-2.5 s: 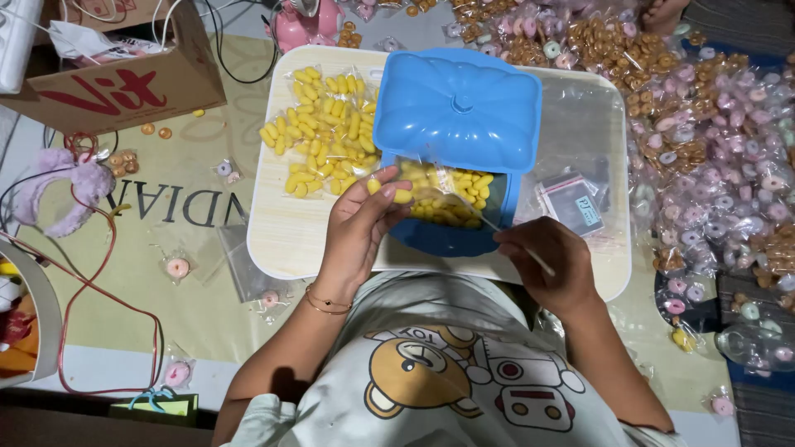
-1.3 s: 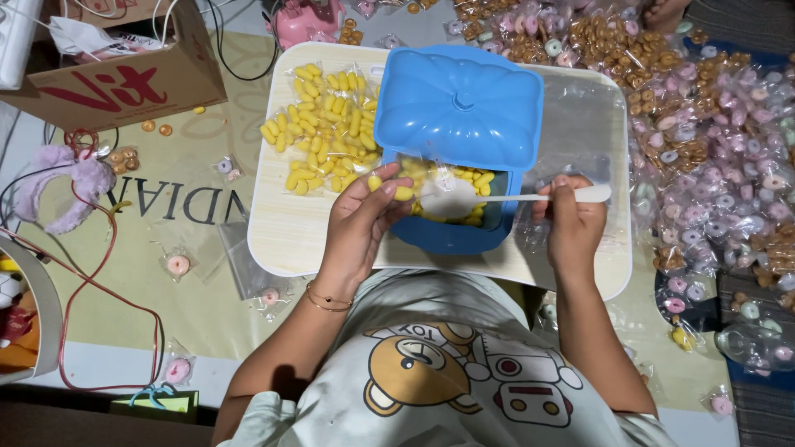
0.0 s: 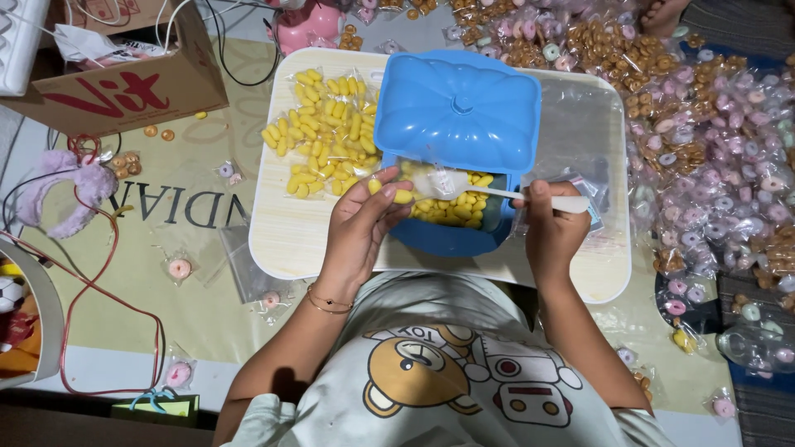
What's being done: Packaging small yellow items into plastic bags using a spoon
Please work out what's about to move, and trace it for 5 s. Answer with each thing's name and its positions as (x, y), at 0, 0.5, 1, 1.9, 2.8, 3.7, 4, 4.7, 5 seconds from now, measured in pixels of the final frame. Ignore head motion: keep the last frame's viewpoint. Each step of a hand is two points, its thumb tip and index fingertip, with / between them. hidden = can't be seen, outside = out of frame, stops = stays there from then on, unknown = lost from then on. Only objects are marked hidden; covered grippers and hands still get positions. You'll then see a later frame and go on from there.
white plastic spoon: (487, 190) (524, 207) (586, 207) (597, 202) (549, 197) (522, 211) (489, 204) (489, 191) (486, 195)
small clear bag of yellow pieces: (400, 187) (396, 183) (400, 185) (430, 197) (423, 198) (384, 186) (392, 190) stops
yellow capsule-shaped piece: hidden (447, 195) (489, 186) (492, 178) (445, 165) hidden hidden hidden hidden
left hand: (391, 190)/(394, 171) (382, 182)/(385, 166) (386, 187)/(389, 167) (413, 205)/(421, 183) (416, 200)/(425, 178) (366, 186)/(369, 166) (379, 189)/(383, 174) stops
right hand: (540, 177)/(528, 195) (616, 187)/(592, 204) (701, 195)/(684, 207) (722, 190)/(702, 208) (633, 234)/(613, 237) (572, 242)/(565, 254) (520, 227)/(512, 218) (547, 181)/(529, 188) (540, 180)/(524, 188)

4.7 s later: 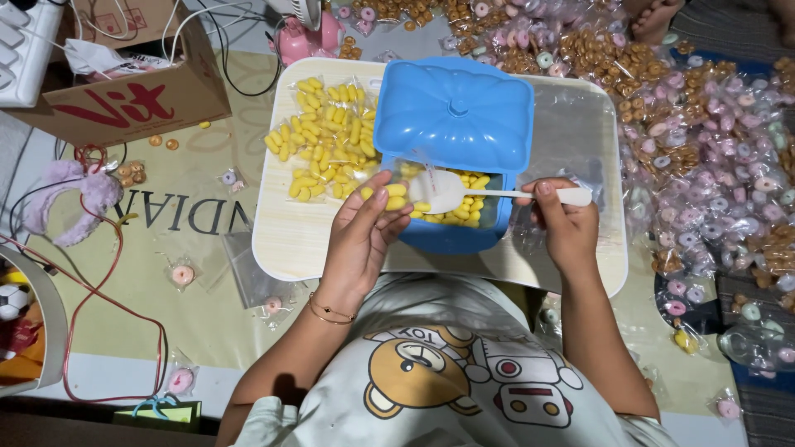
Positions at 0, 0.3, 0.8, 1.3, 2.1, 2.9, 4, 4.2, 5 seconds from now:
white plastic spoon: (487, 192) (485, 196) (510, 194) (595, 168) (563, 193) (561, 217) (551, 228) (554, 225) (557, 225)
small clear bag of yellow pieces: (397, 194) (398, 194) (390, 186) (420, 192) (420, 196) (414, 196) (418, 201) stops
yellow capsule-shaped piece: (421, 207) (415, 211) (431, 208) (478, 173) (446, 194) (436, 191) stops
left hand: (382, 193)/(387, 178) (382, 192)/(387, 178) (374, 188)/(380, 170) (415, 201)/(417, 175) (424, 210)/(416, 186) (417, 204)/(412, 185) (437, 214)/(436, 188) (434, 211)/(433, 181) (432, 210)/(430, 183)
right hand: (543, 181)/(526, 188) (536, 181)/(521, 189) (581, 177)/(567, 187) (706, 147)/(694, 162) (655, 223)/(641, 214) (662, 269)/(649, 246) (634, 251)/(622, 248) (635, 254)/(626, 250) (644, 245)/(635, 245)

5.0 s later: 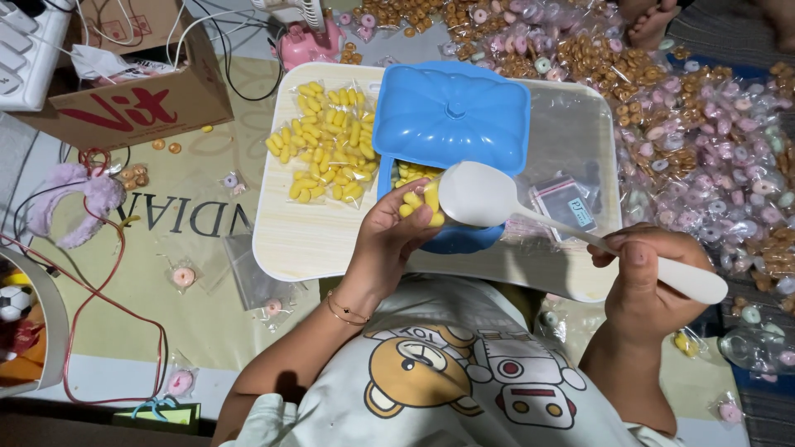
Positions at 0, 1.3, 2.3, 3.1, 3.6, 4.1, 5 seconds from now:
white plastic spoon: (551, 225) (483, 191) (475, 192) (593, 191) (583, 192) (545, 193) (489, 199)
small clear bag of yellow pieces: (420, 202) (364, 188) (365, 187) (412, 197) (424, 206) (436, 205) (366, 163)
yellow capsule-shaped piece: hidden hidden (412, 214) (496, 180) (491, 182) (460, 185) hidden
left hand: (428, 210)/(427, 184) (361, 180)/(362, 169) (365, 179)/(364, 167) (389, 184)/(415, 171) (398, 200)/(424, 183) (410, 197)/(432, 190) (332, 173)/(355, 138)
right hand: (636, 244)/(627, 244) (530, 193)/(519, 205) (540, 184)/(524, 194) (690, 184)/(683, 199) (688, 189)/(683, 203) (629, 236)/(619, 241) (530, 224)/(529, 214)

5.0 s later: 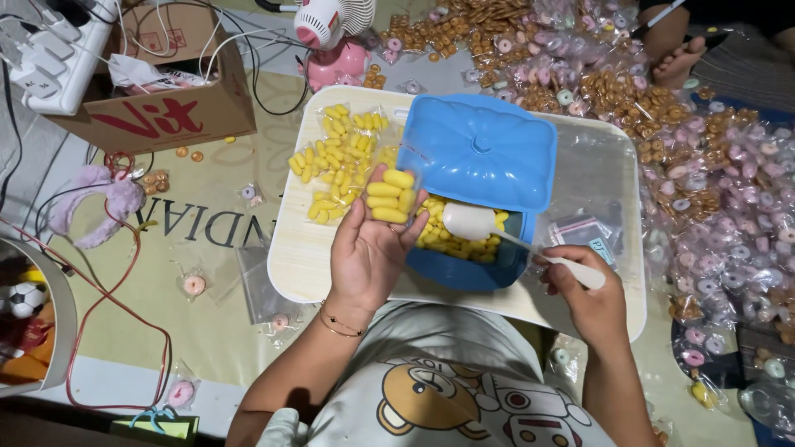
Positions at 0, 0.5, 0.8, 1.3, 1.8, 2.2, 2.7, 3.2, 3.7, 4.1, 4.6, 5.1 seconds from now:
white plastic spoon: (515, 241) (460, 218) stops
small clear bag of yellow pieces: (391, 194) (426, 193) (487, 215) (518, 242) (512, 248) (514, 255) (507, 243) (505, 243) (497, 251) (486, 229) (496, 228) (500, 240)
left hand: (357, 202)/(381, 168) (390, 201)/(416, 166) (454, 222)/(479, 187) (499, 279)/(500, 207) (518, 268)/(510, 213) (505, 241)/(508, 217) (491, 217)/(500, 207) (492, 218)/(498, 198) (492, 220)/(502, 213) (464, 200)/(474, 183) (474, 203)/(484, 186) (476, 215)/(486, 200)
right hand: (553, 265)/(552, 254) (614, 254)/(605, 253) (583, 245)/(577, 257) (556, 241)/(553, 236) (555, 242)/(553, 237) (534, 243)/(541, 235) (552, 228)/(557, 214) (512, 210)/(513, 199) (518, 195)/(530, 199) (699, 170)/(699, 177) (779, 298)/(777, 301) (779, 270)/(782, 265)

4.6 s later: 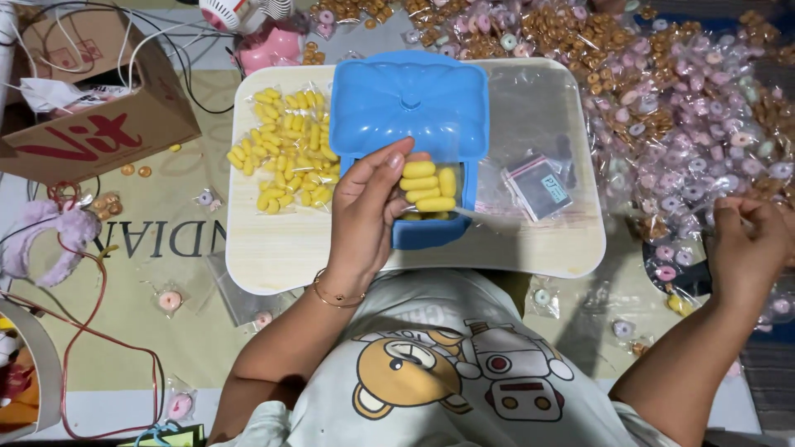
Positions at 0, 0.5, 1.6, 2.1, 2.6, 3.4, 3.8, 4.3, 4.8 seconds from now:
small clear bag of yellow pieces: (429, 183) (434, 194) (442, 215) (437, 212) (430, 216) (447, 210) (436, 198) (427, 196) (441, 206)
left hand: (399, 161)/(410, 142) (404, 172)/(415, 156) (423, 191)/(431, 178) (412, 181)/(428, 174) (412, 180)/(428, 175) (401, 189)/(427, 163) (435, 207)/(428, 171) (418, 193)/(416, 160) (418, 187)/(431, 170)
right hand: (726, 201)/(724, 204) (707, 171)/(710, 165) (479, 196)/(480, 180) (472, 200)/(474, 200) (469, 213)/(465, 223) (462, 228)/(471, 179) (475, 205)/(485, 189) (475, 196)/(477, 183) (478, 188)/(480, 183)

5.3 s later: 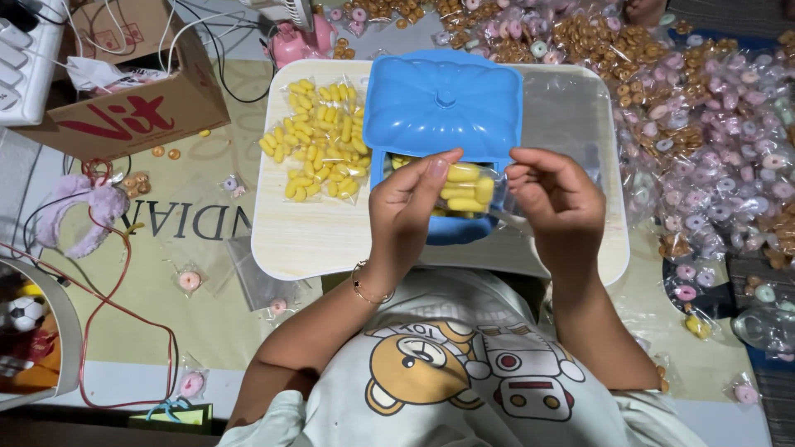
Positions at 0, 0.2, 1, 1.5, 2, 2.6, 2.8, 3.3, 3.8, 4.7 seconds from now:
small clear bag of yellow pieces: (468, 189) (475, 194) (470, 196) (489, 212) (438, 221) (281, 159) (282, 142) stops
left hand: (441, 162)/(458, 151) (477, 185)/(472, 150) (454, 171)/(468, 156) (472, 208)/(477, 183) (427, 228)/(442, 213) (281, 167)/(268, 151) (289, 165)/(268, 149) (259, 173)/(249, 160) (374, 295)/(386, 278) (357, 329)/(364, 304)
right hand: (513, 185)/(518, 153) (497, 184)/(502, 162) (506, 199)/(509, 197) (482, 224)/(500, 195) (441, 255)/(444, 258) (598, 227)/(602, 225) (608, 223)/(615, 221) (735, 214)/(709, 210) (493, 320)/(475, 305) (516, 304)/(496, 293)

